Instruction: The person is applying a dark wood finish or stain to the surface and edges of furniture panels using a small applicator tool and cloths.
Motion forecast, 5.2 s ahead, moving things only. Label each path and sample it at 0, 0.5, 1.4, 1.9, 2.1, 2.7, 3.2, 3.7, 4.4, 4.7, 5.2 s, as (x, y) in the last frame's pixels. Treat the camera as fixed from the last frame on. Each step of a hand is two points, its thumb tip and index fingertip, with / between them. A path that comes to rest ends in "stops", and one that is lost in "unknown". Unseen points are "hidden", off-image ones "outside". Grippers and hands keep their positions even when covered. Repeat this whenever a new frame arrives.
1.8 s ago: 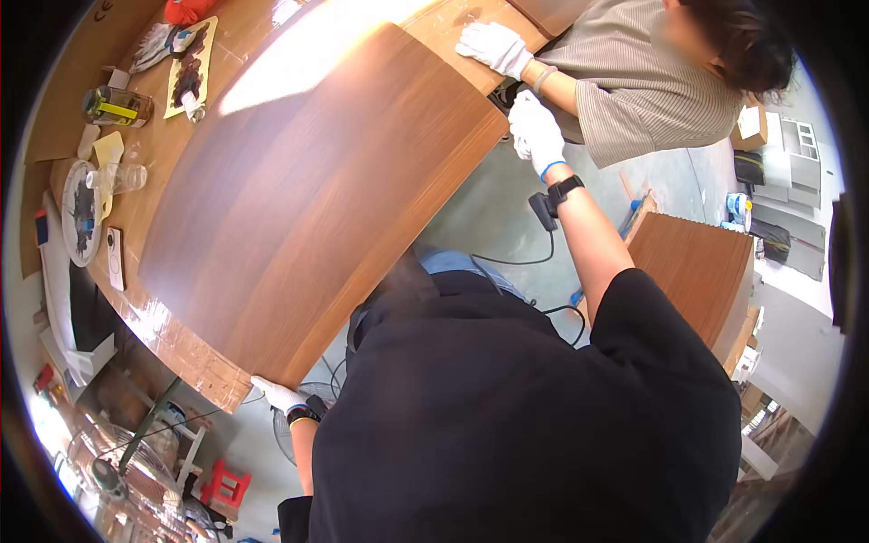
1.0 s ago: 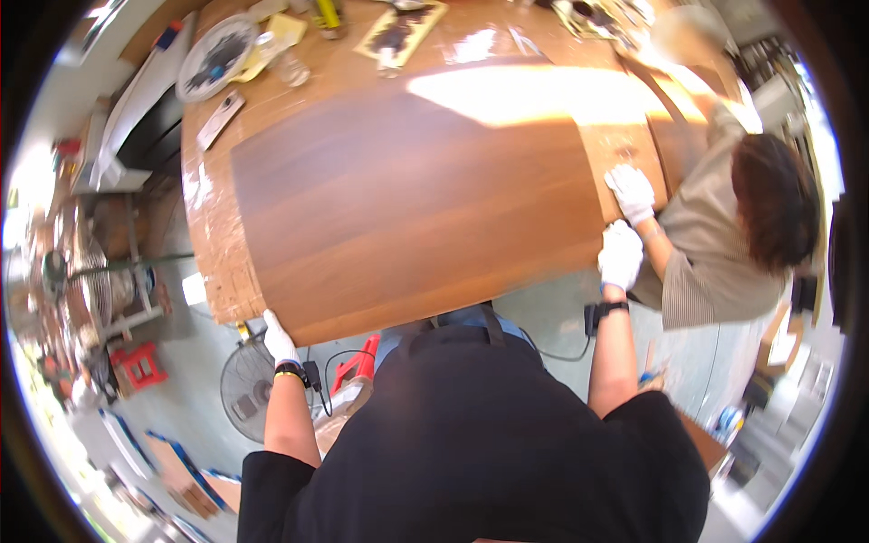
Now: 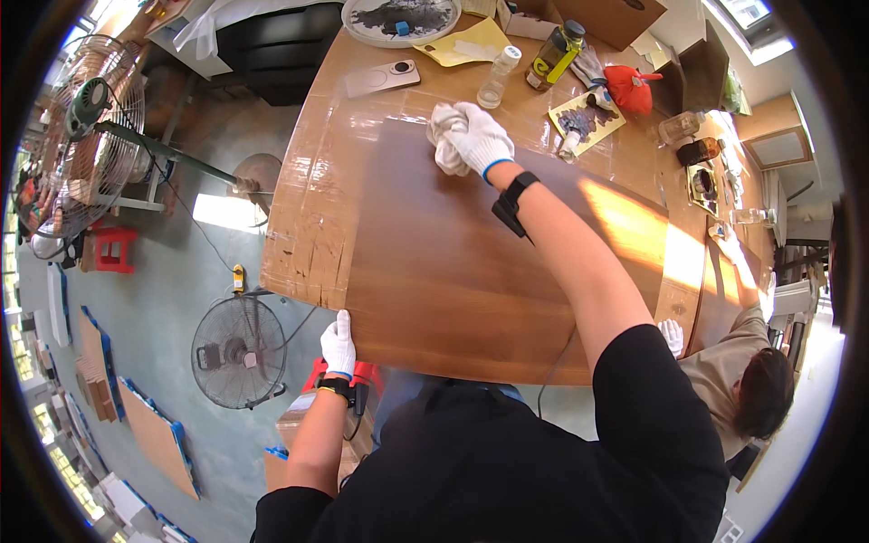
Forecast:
crumpled white cloth: (447, 138) (443, 84) (450, 94) stops
small stain-tipped cloth applicator: (570, 143) (570, 143) (570, 143) (570, 143) (570, 143) (570, 143) (570, 143) (570, 143) (574, 139) (604, 144) (619, 157)
left hand: (341, 310)/(348, 336) (345, 319)/(351, 343) (328, 312)/(341, 322) (320, 304)/(328, 314) (319, 305)/(314, 308) (439, 235)/(418, 206) (477, 208)/(448, 177) (483, 210)/(471, 178) unknown
right hand: (451, 128)/(458, 107) (443, 89)/(445, 82) (578, 184)/(594, 177) (576, 181)/(594, 171) (581, 183)/(589, 180) (574, 183)/(577, 175) (615, 206)/(622, 205) (574, 174)/(572, 158) (567, 146)/(570, 137) (599, 157)/(600, 141) (621, 170)/(616, 154)

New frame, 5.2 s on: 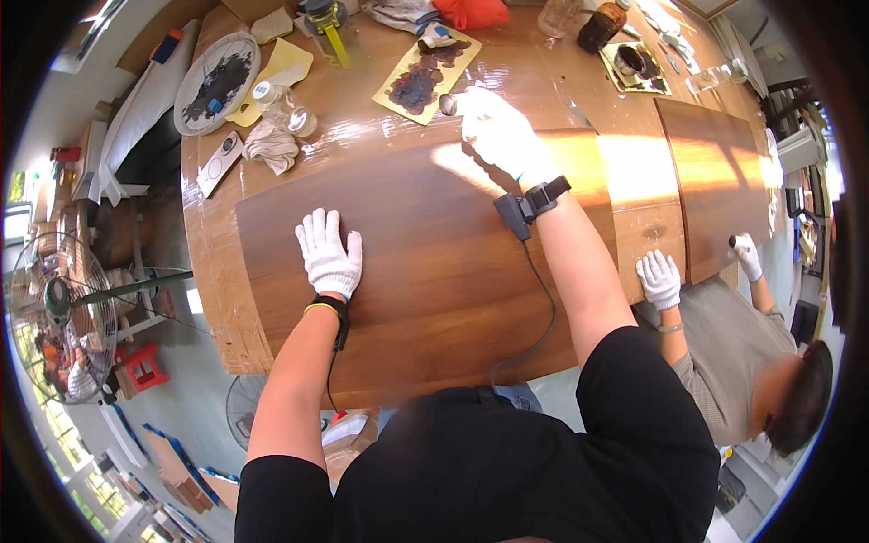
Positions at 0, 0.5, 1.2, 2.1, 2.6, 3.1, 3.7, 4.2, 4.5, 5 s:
small stain-tipped cloth applicator: (455, 105) (615, 137) (602, 137) (648, 69) (630, 61) (631, 62) (633, 59) (636, 55) (598, 42) (431, 84)
right hand: (467, 118)/(457, 100) (609, 137)/(610, 143) (599, 139)/(601, 143) (645, 67)/(647, 66) (630, 56)/(644, 54) (630, 55)/(643, 53) (635, 52)/(644, 56) (640, 50)/(646, 54) (605, 37)/(600, 43) (432, 81)/(440, 82)

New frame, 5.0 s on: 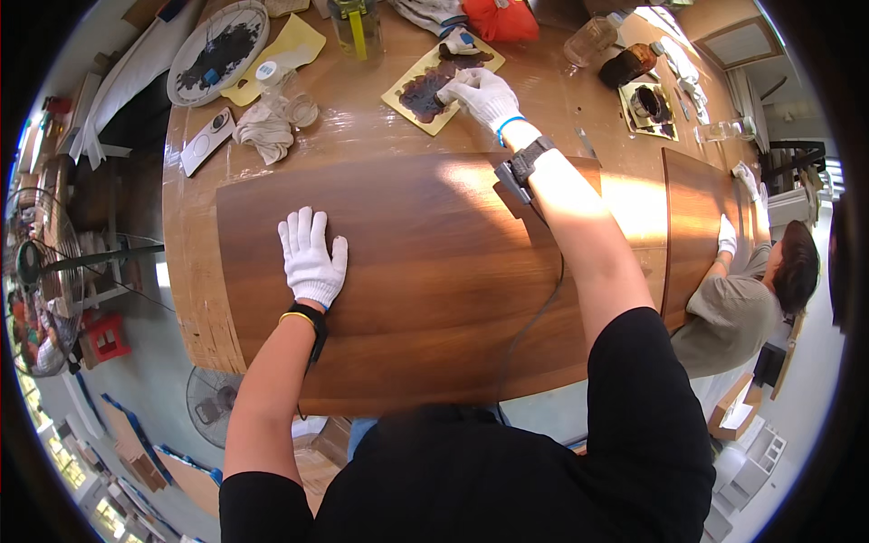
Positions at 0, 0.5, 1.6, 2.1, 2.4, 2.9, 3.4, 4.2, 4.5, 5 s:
small stain-tipped cloth applicator: (447, 92) (441, 74) (550, 175) (615, 185) (609, 163) (603, 165) (599, 171) (608, 177) (598, 193) (601, 203)
left hand: (338, 241)/(320, 214) (342, 240)/(323, 214) (331, 233)/(314, 207) (447, 207)/(440, 172) (470, 178)/(468, 145) stops
right hand: (449, 90)/(455, 91) (432, 86)/(442, 75) (556, 182)/(549, 178) (617, 182)/(610, 192) (612, 167)/(606, 169) (607, 171)/(604, 171) (603, 180)/(600, 181) (611, 185)/(607, 185) (599, 200)/(598, 191) (603, 210)/(600, 204)

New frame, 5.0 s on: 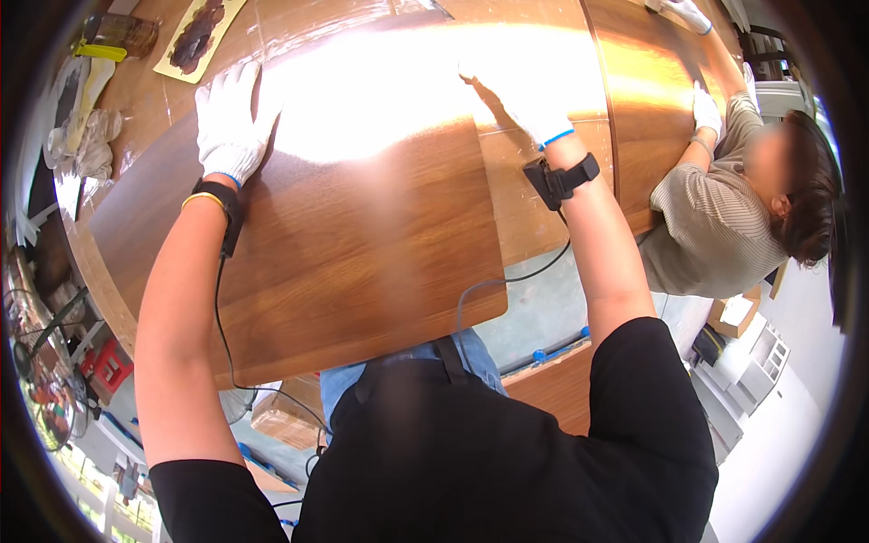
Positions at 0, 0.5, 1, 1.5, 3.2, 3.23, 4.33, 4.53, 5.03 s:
small stain-tipped cloth applicator: (468, 69) (492, 130) (495, 166) (490, 156) (492, 172) (491, 165) (498, 180) (491, 173) (495, 202)
right hand: (469, 78)/(470, 71) (503, 136)/(505, 133) (498, 168)/(507, 161) (490, 162)/(497, 152) (496, 176)/(499, 173) (494, 171)/(497, 168) (498, 186)/(512, 181) (493, 179)/(511, 178) (501, 208)/(517, 209)

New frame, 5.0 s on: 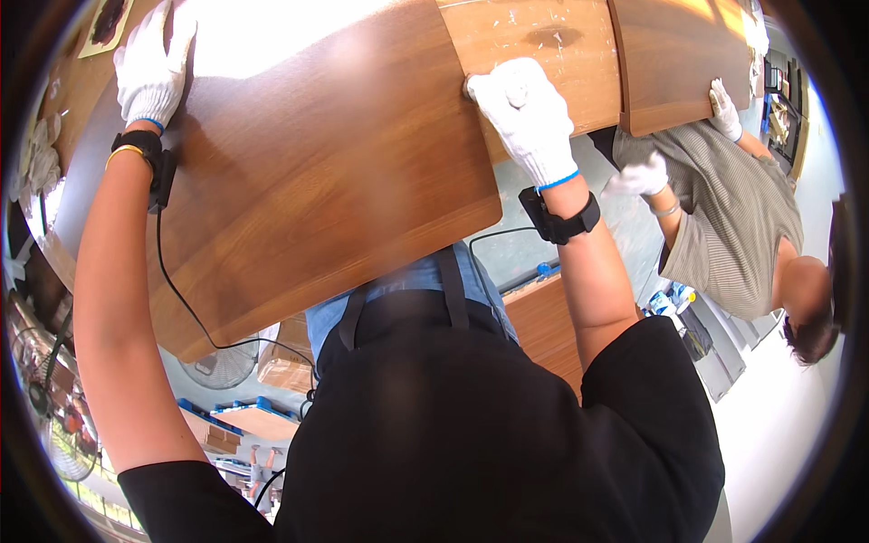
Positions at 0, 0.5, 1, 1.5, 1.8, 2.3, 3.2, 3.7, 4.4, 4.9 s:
small stain-tipped cloth applicator: (472, 87) (474, 99) (483, 110) (499, 135) (495, 144) (506, 186) (509, 186) (507, 182) (515, 183) (506, 181)
left hand: (189, 25)/(165, 3) (187, 25)/(164, 3) (190, 20)/outside (194, 14)/outside stops
right hand: (481, 93)/(502, 94) (484, 106)/(506, 110) (491, 117)/(513, 121) (492, 143)/(514, 134) (490, 153)/(504, 144) (510, 189)/(516, 188) (511, 181)/(520, 184) (509, 178)/(523, 177) (518, 185)/(533, 186) (509, 180)/(525, 184)

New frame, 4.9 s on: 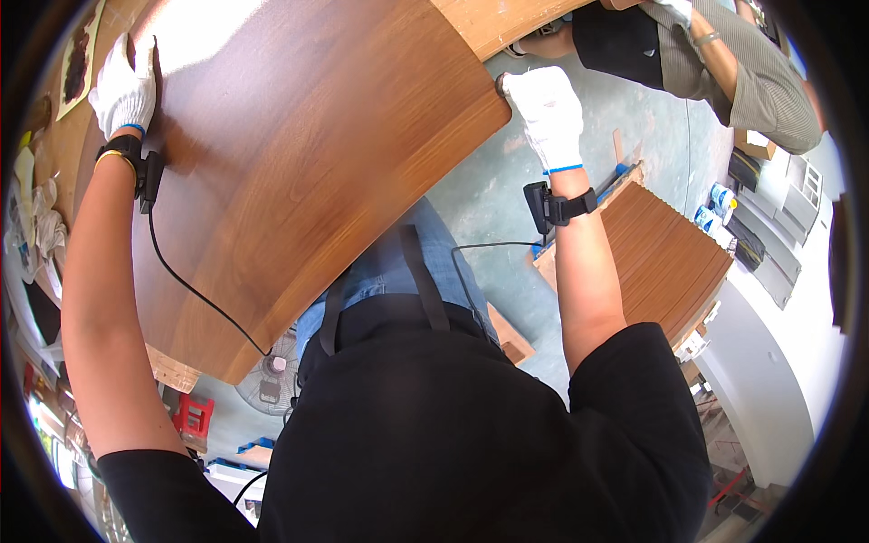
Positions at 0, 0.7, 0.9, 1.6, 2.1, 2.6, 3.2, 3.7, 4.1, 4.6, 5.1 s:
small stain-tipped cloth applicator: (504, 84) (507, 87) (507, 86) (510, 86) outside hidden hidden hidden hidden hidden (586, 105)
right hand: (506, 81)/(525, 82) (506, 80)/(515, 76) (512, 77)/(517, 75) (510, 86)/(522, 82) outside unknown

